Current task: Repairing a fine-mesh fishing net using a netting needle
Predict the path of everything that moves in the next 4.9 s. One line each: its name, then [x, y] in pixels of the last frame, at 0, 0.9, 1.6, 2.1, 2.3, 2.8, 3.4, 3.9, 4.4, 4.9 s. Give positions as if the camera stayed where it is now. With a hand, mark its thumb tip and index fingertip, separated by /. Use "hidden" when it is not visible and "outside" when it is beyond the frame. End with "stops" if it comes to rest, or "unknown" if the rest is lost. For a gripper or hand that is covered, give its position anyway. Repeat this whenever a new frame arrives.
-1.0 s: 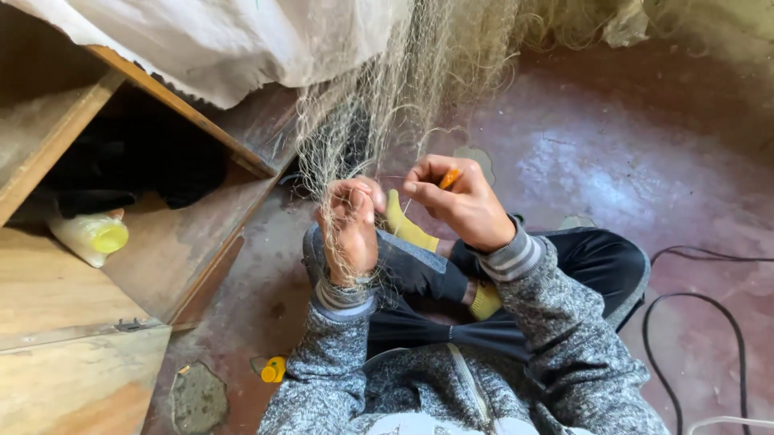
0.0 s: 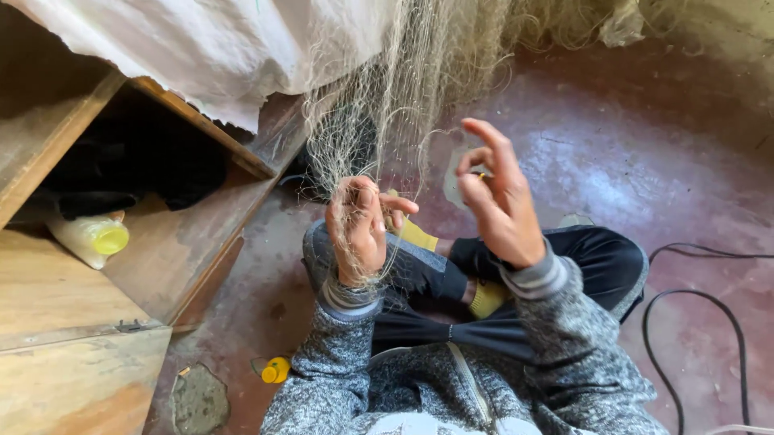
yellow netting needle: [480, 178] [397, 192] [405, 197] [417, 198] [426, 200] [401, 215] [613, 185] [468, 173] [402, 150] [424, 287]
fine-mesh fishing net: [385, 103] [382, 110] [380, 108] [380, 107] [386, 106] [395, 102] [386, 111] [376, 120] stops
left hand: [363, 190]/[373, 193] [377, 197]/[383, 193] [374, 199]/[383, 192] [373, 197]/[384, 194] [378, 202]/[386, 201] [395, 205]/[396, 198] [338, 227]/[382, 186] [335, 247]/[383, 197] [332, 248]/[375, 203] [312, 237]/[368, 248]
right hand: [464, 176]/[467, 124] [409, 192]/[414, 201] [412, 196]/[414, 204] [407, 203]/[407, 202] [408, 204]/[409, 200] [414, 208]/[400, 203] [629, 178]/[622, 153] [450, 187]/[447, 177] [402, 152]/[406, 147] [420, 285]/[407, 284]

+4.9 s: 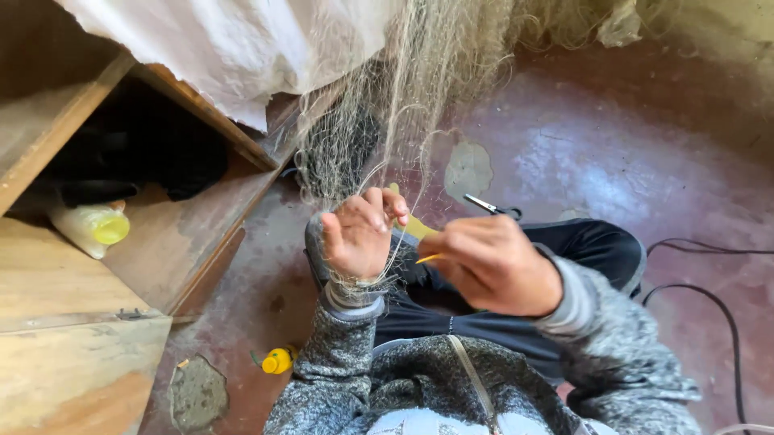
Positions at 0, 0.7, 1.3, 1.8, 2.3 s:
yellow netting needle: [435, 257] [436, 179] [418, 160] [423, 166] [438, 187]
fine-mesh fishing net: [382, 103] [378, 110] [371, 114] stops
left hand: [323, 216]/[377, 226] [333, 224]/[372, 235] [317, 217]/[350, 219] [317, 215]/[358, 223] [317, 218]/[360, 223]
right hand: [432, 256]/[420, 255] [422, 191]/[413, 176] [399, 172]/[400, 170] [404, 181]/[405, 179] [419, 194]/[410, 188]

